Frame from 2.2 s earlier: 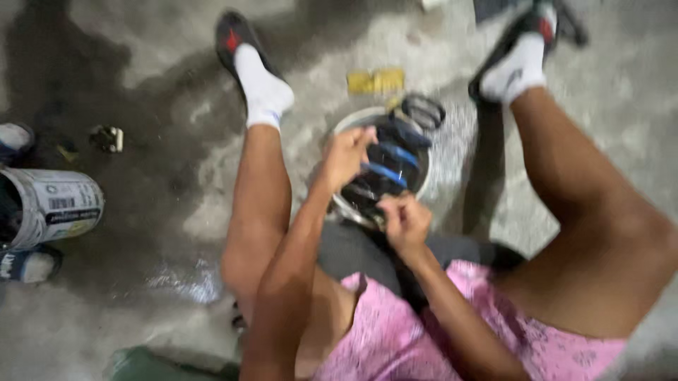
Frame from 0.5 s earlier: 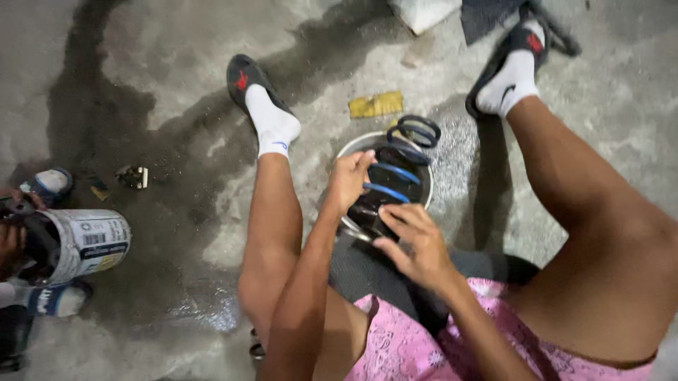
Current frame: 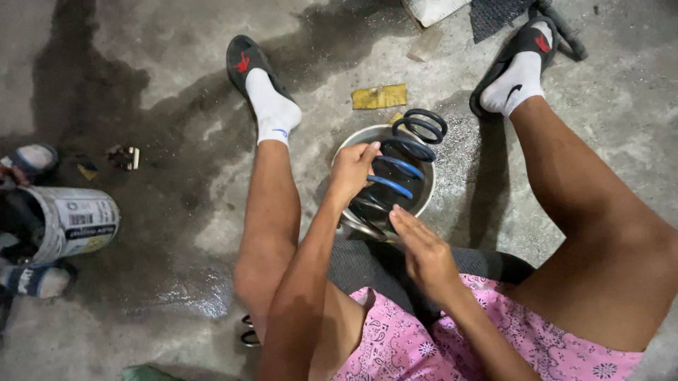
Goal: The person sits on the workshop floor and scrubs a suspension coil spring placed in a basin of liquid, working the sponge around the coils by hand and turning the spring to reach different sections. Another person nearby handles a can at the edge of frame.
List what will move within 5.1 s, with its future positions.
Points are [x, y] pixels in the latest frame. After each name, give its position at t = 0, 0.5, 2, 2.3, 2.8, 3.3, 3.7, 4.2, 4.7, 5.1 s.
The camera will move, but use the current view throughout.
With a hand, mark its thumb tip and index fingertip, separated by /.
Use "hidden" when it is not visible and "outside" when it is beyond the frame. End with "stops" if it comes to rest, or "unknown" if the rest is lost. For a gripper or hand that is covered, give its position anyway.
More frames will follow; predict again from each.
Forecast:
small black scouring pad: [393, 224] [393, 218] hidden [410, 226] [406, 208] [400, 207] [397, 210] [392, 209] [368, 220] [373, 229]
right hand: [407, 242]/[391, 211] [413, 236]/[390, 203] [390, 225]/[368, 195] [429, 233]/[413, 217] [414, 219]/[406, 207] [409, 217]/[403, 213] [394, 242]/[397, 216] [388, 255]/[390, 213] [395, 242]/[371, 215] [372, 222]/[376, 206]

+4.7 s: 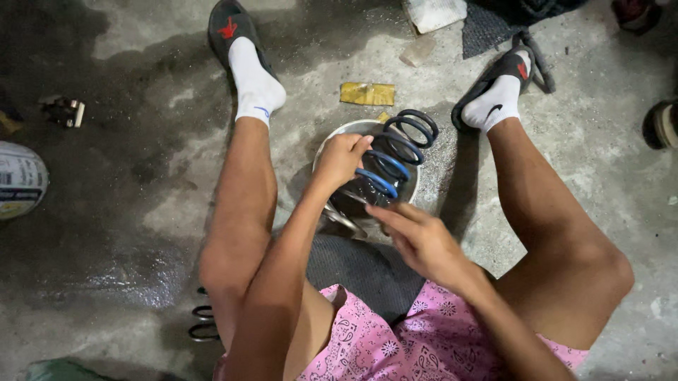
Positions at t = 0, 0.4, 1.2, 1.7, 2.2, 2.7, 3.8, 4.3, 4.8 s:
small black scouring pad: [370, 211] [370, 219] [357, 205] [369, 213] [344, 202] [339, 203] [369, 221] [341, 194] [341, 204]
right hand: [393, 233]/[374, 206] [370, 213]/[375, 198] [360, 201]/[359, 190] [371, 210]/[367, 197] [346, 200]/[348, 196] [341, 199]/[345, 198] [371, 216]/[368, 209] [344, 197]/[350, 201] [343, 204]/[349, 206]

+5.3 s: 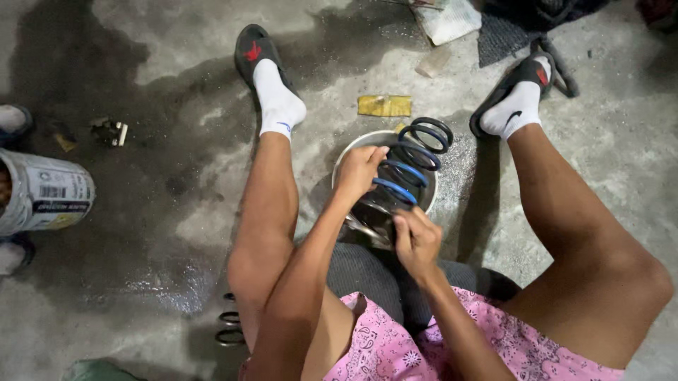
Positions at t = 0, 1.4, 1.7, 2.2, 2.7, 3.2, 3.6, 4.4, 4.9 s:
small black scouring pad: [394, 219] [396, 225] [404, 223] [362, 209] [377, 215] [388, 227] [379, 223] [369, 215] [374, 212]
right hand: [398, 213]/[394, 212] [397, 227]/[397, 216] [398, 225]/[415, 206] [369, 220]/[363, 209] [390, 227]/[380, 212] [391, 241]/[390, 214] [394, 240]/[375, 222] [392, 235]/[372, 212] [400, 237]/[375, 213]

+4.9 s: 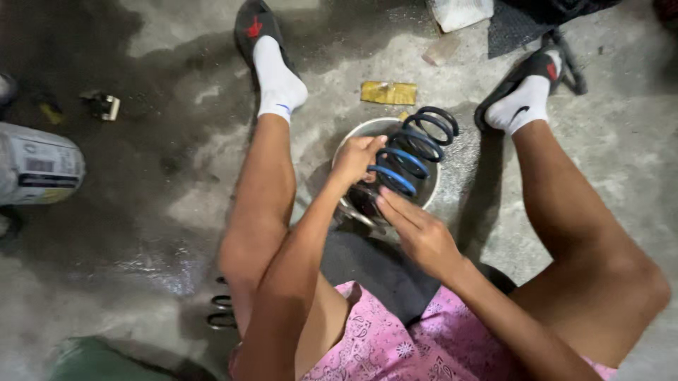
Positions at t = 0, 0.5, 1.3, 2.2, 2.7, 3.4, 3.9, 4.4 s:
small black scouring pad: [378, 200] [398, 213] hidden [403, 218] [416, 205] [405, 206] [414, 207] [373, 204]
right hand: [404, 227]/[380, 200] [415, 238]/[398, 217] [375, 218]/[358, 195] [419, 235]/[400, 215] [439, 218]/[417, 204] [391, 240]/[417, 222] [426, 238]/[416, 212] [376, 225]/[368, 196]

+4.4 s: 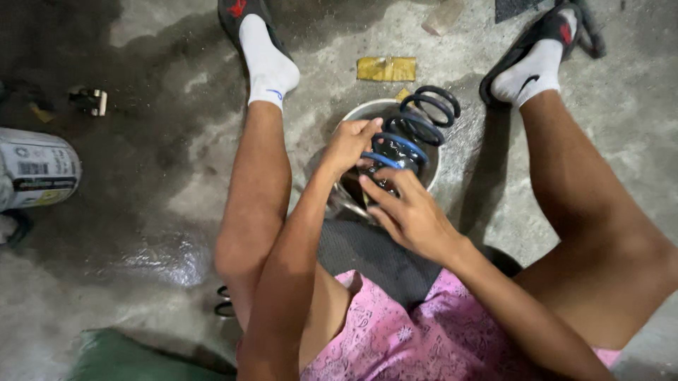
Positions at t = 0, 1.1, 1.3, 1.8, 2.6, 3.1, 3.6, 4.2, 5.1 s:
black and blue coil spring: [397, 151] [394, 154] [395, 151] [396, 154] [395, 152] [389, 138] [389, 138] [384, 144] [383, 146]
small black scouring pad: [371, 192] [394, 197] [398, 198] [431, 183] [445, 191] [421, 164] [428, 160] [408, 192] [431, 173]
left hand: [378, 120]/[380, 140] [380, 122]/[378, 142] [378, 120]/[378, 141] [384, 126]/[386, 134] [412, 152]/[396, 147] [398, 130]/[377, 139] [401, 126]/[379, 137] [403, 131]/[379, 141] [401, 129]/[372, 142]
right hand: [375, 213]/[365, 184] [375, 209]/[353, 184] [416, 221]/[396, 202] [449, 196]/[441, 183] [461, 184]/[457, 176] [432, 164]/[431, 154] [422, 159]/[437, 138] [429, 190]/[403, 174] [437, 183]/[435, 175]

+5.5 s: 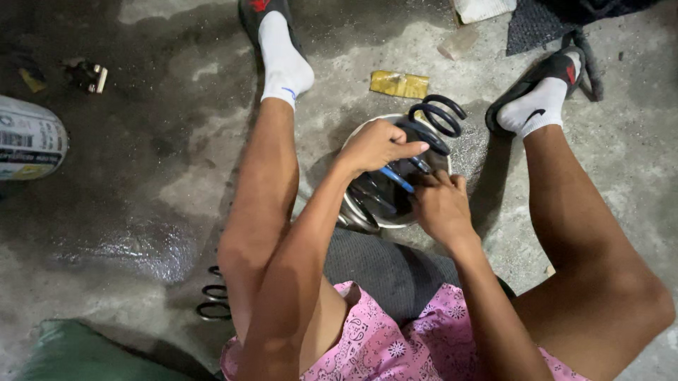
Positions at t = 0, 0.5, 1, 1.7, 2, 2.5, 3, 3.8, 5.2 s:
black and blue coil spring: [403, 163] [397, 163] [410, 169] [406, 173] [408, 170] [409, 171] [410, 170] [413, 172] [415, 174]
small black scouring pad: [418, 192] [421, 212] [418, 209] [407, 209] [391, 201] [397, 208] [404, 214] [394, 204] [395, 203]
left hand: [424, 149]/[387, 159] [419, 147]/[382, 158] [441, 158]/[406, 165] [433, 158]/[410, 163] [432, 155]/[407, 164] [436, 158]/[406, 169] [433, 156]/[411, 167] [438, 156]/[409, 164] [440, 160]/[415, 167]
right hand: [414, 200]/[418, 195] [438, 217]/[435, 208] [408, 200]/[419, 195] [408, 213]/[411, 208] [395, 213]/[390, 201] [396, 206]/[393, 204] [405, 213]/[400, 204] [395, 212]/[391, 200] [398, 207]/[397, 206]

